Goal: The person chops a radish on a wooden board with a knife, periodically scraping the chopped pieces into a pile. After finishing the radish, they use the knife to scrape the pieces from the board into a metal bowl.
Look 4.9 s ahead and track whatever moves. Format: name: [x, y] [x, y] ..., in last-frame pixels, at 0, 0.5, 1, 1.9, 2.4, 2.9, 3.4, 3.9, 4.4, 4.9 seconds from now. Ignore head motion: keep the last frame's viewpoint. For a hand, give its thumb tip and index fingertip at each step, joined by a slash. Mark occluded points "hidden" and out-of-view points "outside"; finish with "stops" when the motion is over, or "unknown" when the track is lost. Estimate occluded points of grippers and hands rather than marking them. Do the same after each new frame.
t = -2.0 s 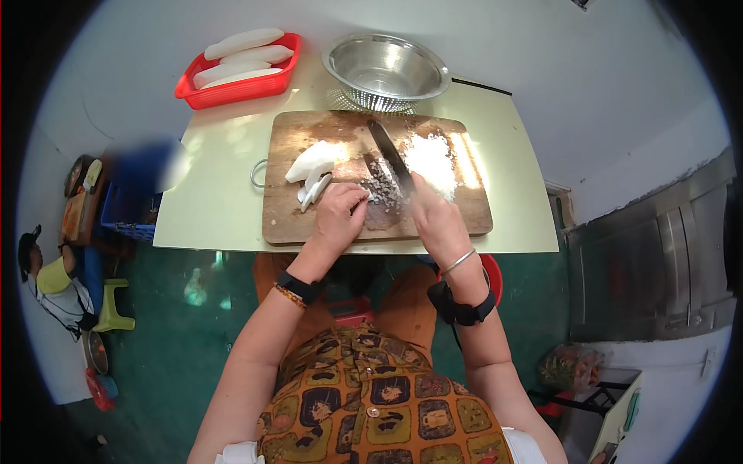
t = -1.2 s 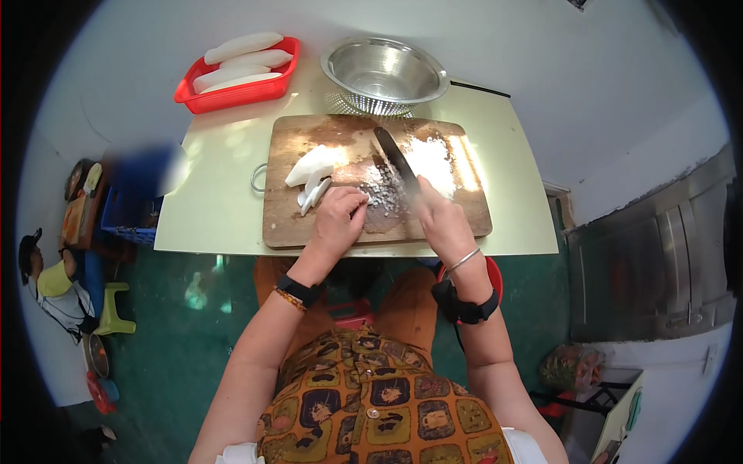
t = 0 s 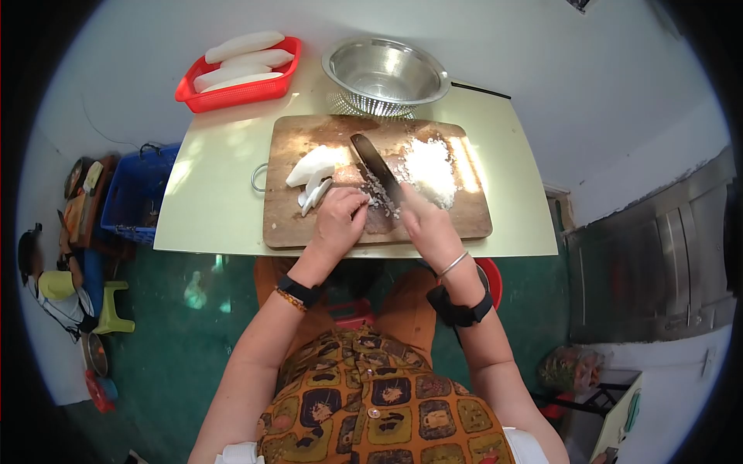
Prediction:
kitchen knife with dark handle: [381, 173] [408, 166] [423, 166] [431, 185] [413, 168] [418, 156] [452, 156] [454, 165] [421, 180] [393, 209]
left hand: [364, 206]/[366, 198] [413, 234]/[417, 193] [420, 218]/[421, 180] [351, 127]/[391, 136] [354, 130]/[402, 136] [363, 141]/[403, 150] [370, 137]/[391, 148] [398, 151]/[400, 148] [372, 202]/[367, 185] [370, 206]/[369, 199]
right hand: [403, 207]/[406, 177] [429, 198]/[424, 180] [446, 203]/[441, 186] [459, 211]/[444, 193] [439, 195]/[426, 179] [439, 179]/[430, 165] [462, 182]/[460, 166] [461, 194]/[461, 177] [441, 213]/[437, 191] [419, 240]/[415, 215]

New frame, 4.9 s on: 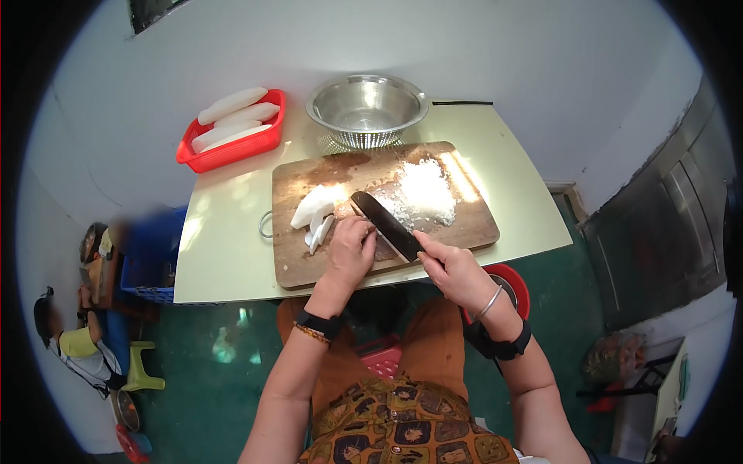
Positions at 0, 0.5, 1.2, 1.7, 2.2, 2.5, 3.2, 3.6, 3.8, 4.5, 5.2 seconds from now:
kitchen knife with dark handle: [392, 231] [391, 232] [395, 224] [391, 232] [395, 231] [408, 219] [419, 185] [374, 206] [406, 200] [411, 207] [415, 207]
bunch of white radish strips: hidden hidden [362, 234] [363, 236] [357, 239] [358, 241] hidden hidden hidden [365, 232] [380, 226]
batch of diced radish: [394, 209] [394, 209] [394, 209] [394, 209] [394, 209] [412, 201] [435, 214] [424, 194] stops
left hand: [374, 234]/[371, 228] [371, 232]/[370, 228] [372, 231]/[367, 220] [371, 233]/[367, 227] [371, 232]/[368, 228] [371, 232]/[367, 229] [371, 232]/[367, 229] [371, 231]/[367, 229] [371, 232]/[367, 230] [370, 234]/[365, 224] [390, 230]/[387, 218]
right hand: [423, 255]/[416, 233] [422, 257]/[415, 234] [424, 256]/[419, 230] [422, 262]/[415, 236] [425, 258]/[419, 234] [436, 240]/[431, 218] [441, 214]/[441, 195] [397, 223]/[394, 204] [424, 215]/[422, 198] [434, 230]/[432, 211] [435, 235]/[432, 216]

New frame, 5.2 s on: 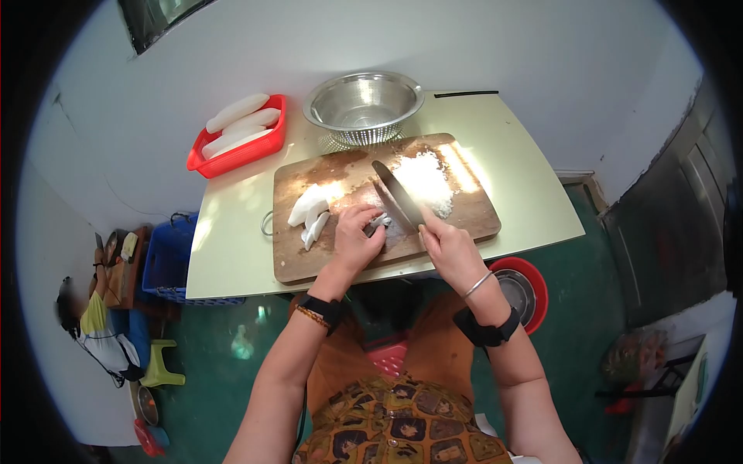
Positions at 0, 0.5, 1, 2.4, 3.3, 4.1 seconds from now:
kitchen knife with dark handle: [402, 200] [379, 195] [374, 199] [371, 197] [370, 201] [369, 203]
right hand: [422, 227]/[421, 208] [403, 227]/[399, 204] [399, 225]/[395, 203] [396, 225]/[392, 197] [396, 228]/[393, 205] [393, 223]/[388, 203]

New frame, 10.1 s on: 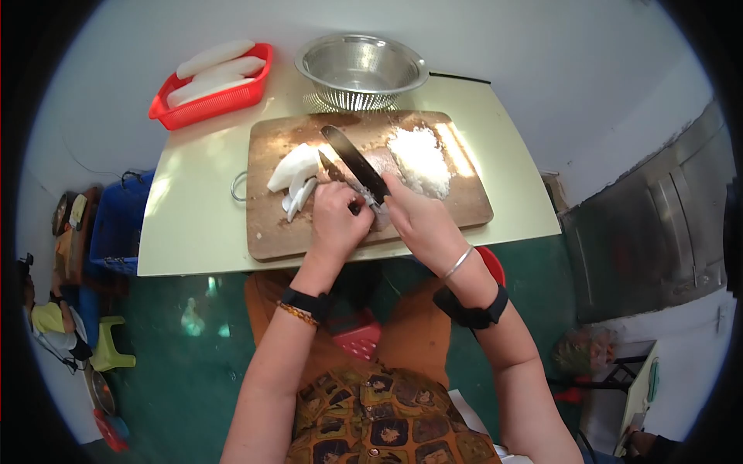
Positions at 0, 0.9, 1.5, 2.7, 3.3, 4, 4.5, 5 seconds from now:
kitchen knife with dark handle: [362, 169] [373, 159] [379, 158] [363, 172] [363, 162] [363, 174] stops
left hand: [364, 205]/[360, 203] [365, 205]/[360, 199] [364, 204]/[362, 203] [368, 203]/[364, 200] [365, 204]/[363, 200] [323, 218]/[312, 172] [322, 206]/[314, 145] [265, 218]/[258, 164]
right hand: [390, 203]/[386, 177] [401, 192]/[399, 167] [405, 194]/[401, 169] [393, 204]/[388, 176] stops

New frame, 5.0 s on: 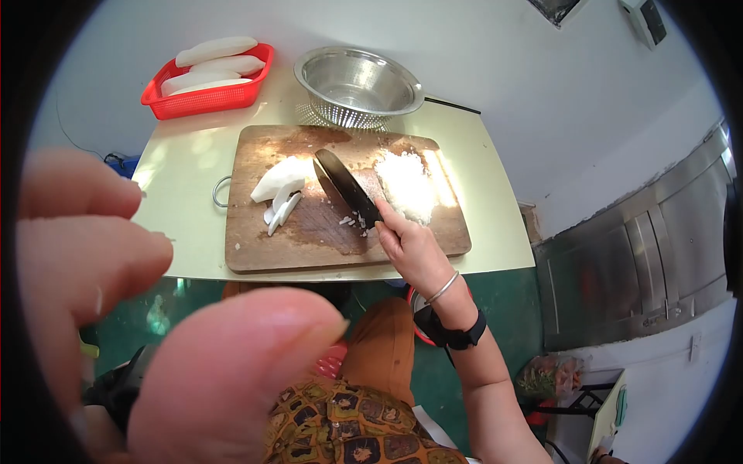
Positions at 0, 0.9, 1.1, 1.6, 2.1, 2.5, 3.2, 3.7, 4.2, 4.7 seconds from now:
kitchen knife with dark handle: [352, 193] [350, 193] [351, 192] [356, 196] [366, 197] [373, 197] [369, 192] [359, 195] [352, 192] [352, 193]
bunch of white radish strips: [347, 222] [347, 222] [347, 222] [347, 222] [347, 222] [347, 222] [356, 252] [346, 242] stops
left hand: [270, 248]/[271, 191] [265, 247]/[267, 189] [248, 244]/[249, 189] [207, 254]/[195, 176] [524, 257]/[535, 223] [330, 229]/[326, 219] [352, 227]/[346, 221] [354, 228]/[346, 223] [349, 228]/[345, 225] [348, 228]/[343, 224]
right hand: [381, 227]/[380, 201] [381, 227]/[380, 202] [381, 225]/[379, 200] [379, 228]/[379, 203] [376, 229]/[379, 190] [397, 241]/[392, 212] [395, 236]/[392, 209] [388, 238]/[384, 211] [381, 231]/[377, 205] [383, 230]/[379, 205]

